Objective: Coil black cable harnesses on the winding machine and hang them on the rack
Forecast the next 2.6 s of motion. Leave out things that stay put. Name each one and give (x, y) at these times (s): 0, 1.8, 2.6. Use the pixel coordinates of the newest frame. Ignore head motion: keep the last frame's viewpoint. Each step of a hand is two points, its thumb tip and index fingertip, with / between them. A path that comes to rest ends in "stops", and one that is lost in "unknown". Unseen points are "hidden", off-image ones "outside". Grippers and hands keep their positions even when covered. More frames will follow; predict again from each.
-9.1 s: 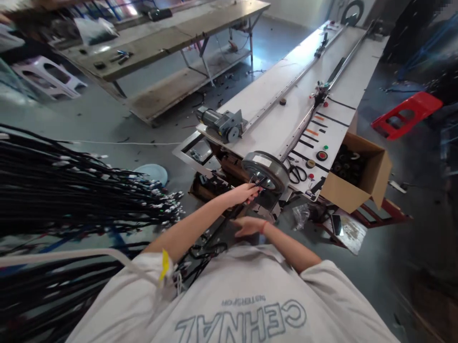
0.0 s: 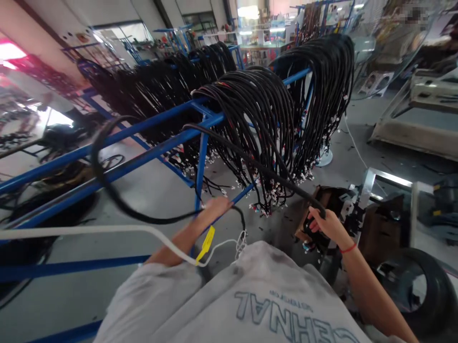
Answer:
black cable harness: (261, 169) (374, 281) (416, 251)
right hand: (309, 207)/(310, 218) (363, 322)/outside outside

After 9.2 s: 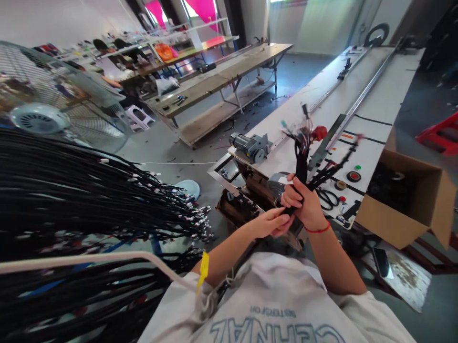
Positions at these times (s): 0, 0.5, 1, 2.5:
black cable harness: (291, 209) (264, 257) (273, 213) (272, 201)
left hand: (291, 216)/(289, 223) (245, 272)/(235, 276) (268, 216)/(266, 224) (266, 199)/(264, 213)
right hand: (292, 180)/(291, 185) (284, 211)/(284, 220) unknown

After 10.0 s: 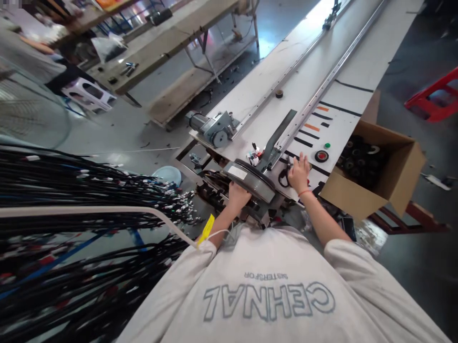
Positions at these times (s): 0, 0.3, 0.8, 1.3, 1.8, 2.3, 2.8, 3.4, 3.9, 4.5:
right hand: (293, 170)/(296, 159) (317, 147)/(322, 145) (318, 153)/(328, 145) (319, 152)/(329, 145) (311, 179)/(324, 184) stops

